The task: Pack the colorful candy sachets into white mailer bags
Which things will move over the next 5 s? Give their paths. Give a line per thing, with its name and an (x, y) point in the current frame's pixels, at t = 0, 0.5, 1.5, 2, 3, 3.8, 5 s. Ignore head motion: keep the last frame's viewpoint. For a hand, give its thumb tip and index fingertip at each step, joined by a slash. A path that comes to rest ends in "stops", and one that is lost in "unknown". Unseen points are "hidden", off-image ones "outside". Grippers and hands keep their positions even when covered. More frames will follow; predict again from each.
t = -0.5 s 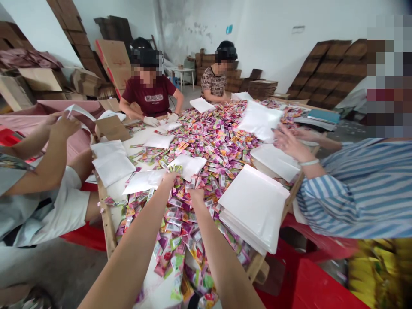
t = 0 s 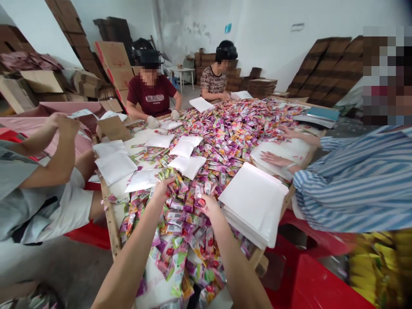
bunch of colorful candy sachets: (202, 197) (194, 189) (229, 233) (284, 254) hidden (202, 228) hidden
white mailer bag: (254, 197) (254, 197) (254, 197) (257, 199) (176, 243) (164, 221) (163, 210)
left hand: (176, 178)/(175, 177) (168, 196)/(164, 192) (220, 243)/(221, 235) (224, 195)/(223, 193) (172, 219)/(174, 213) (185, 230)/(186, 230) (185, 228)/(185, 232)
right hand: (199, 195)/(202, 196) (191, 197)/(191, 192) (220, 253)/(219, 237) (269, 264)/(271, 246) unknown

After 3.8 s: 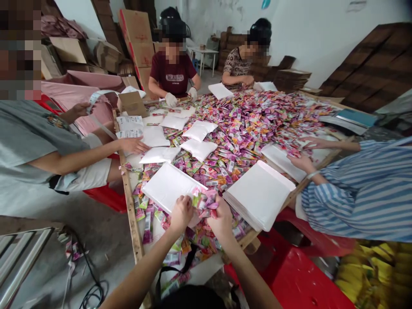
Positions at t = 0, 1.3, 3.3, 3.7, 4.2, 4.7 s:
white mailer bag: (173, 191) (173, 181) (203, 185) (180, 192) (174, 194) (179, 193)
left hand: (190, 202)/(191, 203) (191, 199)/(190, 202) (192, 225)/(193, 221) (192, 216)/(192, 213) (188, 216)/(185, 208) (194, 221)/(191, 213)
right hand: (211, 210)/(212, 198) (202, 204)/(202, 201) (204, 214)/(200, 210) (185, 237)/(184, 216) unknown

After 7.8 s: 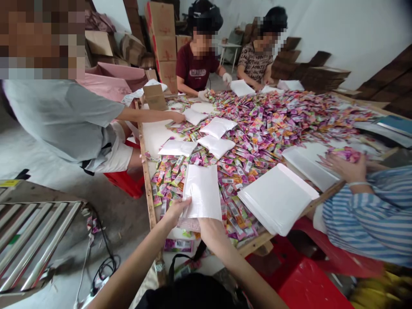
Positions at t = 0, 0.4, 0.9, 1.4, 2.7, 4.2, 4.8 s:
white mailer bag: (202, 196) (205, 197) (195, 201) (198, 192) (209, 186) (199, 125) (199, 125)
left hand: (194, 198)/(194, 201) (194, 196)/(196, 201) (186, 196)/(187, 187) (194, 214)/(204, 206) (196, 186)/(201, 192) (203, 173)/(208, 170) (196, 162)/(195, 168)

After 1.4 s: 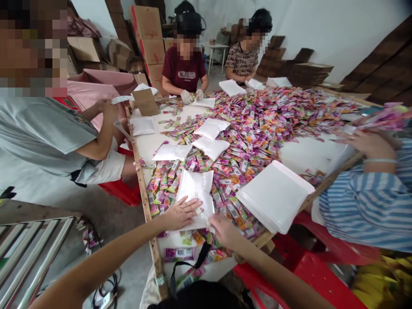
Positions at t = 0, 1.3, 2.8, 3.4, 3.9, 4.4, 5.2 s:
white mailer bag: (195, 197) (205, 191) (191, 130) (191, 130) (191, 130) (191, 130) hidden
left hand: (193, 221)/(202, 211) (192, 192)/(198, 198) (199, 177)/(204, 173) (191, 167)/(190, 172) (196, 183)/(192, 182) (197, 185)/(191, 187) (189, 181)/(186, 183)
right hand: (214, 225)/(210, 228) (232, 192)/(231, 181) (220, 192)/(221, 184) (218, 189)/(217, 182) (214, 204)/(212, 197) (209, 220)/(206, 198) (216, 190)/(214, 188)

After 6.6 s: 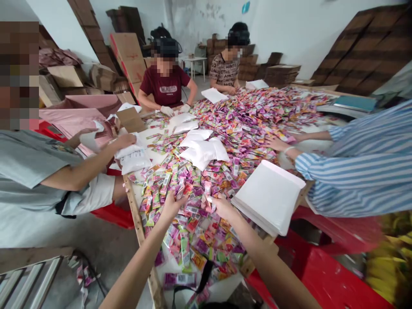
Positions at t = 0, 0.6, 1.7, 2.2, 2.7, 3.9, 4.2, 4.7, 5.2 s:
bunch of colorful candy sachets: (178, 200) (181, 198) (179, 203) (164, 214) (180, 219) (163, 203) (174, 204) (183, 199) (174, 188)
bunch of colorful candy sachets: (210, 201) (209, 200) (200, 206) (225, 220) (223, 218) (230, 203) (216, 201) (219, 208) (246, 186)
right hand: (206, 194)/(208, 202) (203, 197)/(206, 203) (201, 210)/(199, 201) (218, 212)/(215, 208) (215, 220)/(217, 225) (227, 205)/(223, 201) (211, 211)/(212, 206) (221, 215)/(218, 209) (231, 194)/(228, 190)

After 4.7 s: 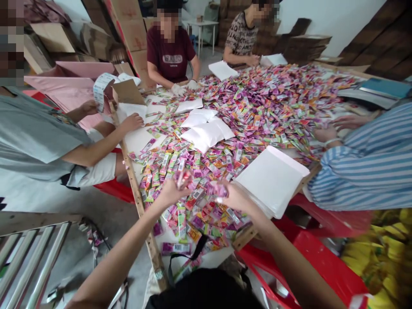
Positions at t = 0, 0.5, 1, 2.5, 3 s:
bunch of colorful candy sachets: (182, 179) (174, 167) (167, 173) (157, 157) (142, 164)
bunch of colorful candy sachets: (218, 190) (249, 170) (227, 185) (212, 158) (206, 174)
left hand: (190, 189)/(186, 186) (184, 174)/(181, 175) (180, 169)/(174, 170) (166, 161)/(162, 163) (153, 161)/(154, 166)
right hand: (220, 197)/(217, 190) (232, 177)/(229, 173) (227, 191)/(222, 191) (206, 162)/(208, 160) (201, 174)/(201, 172)

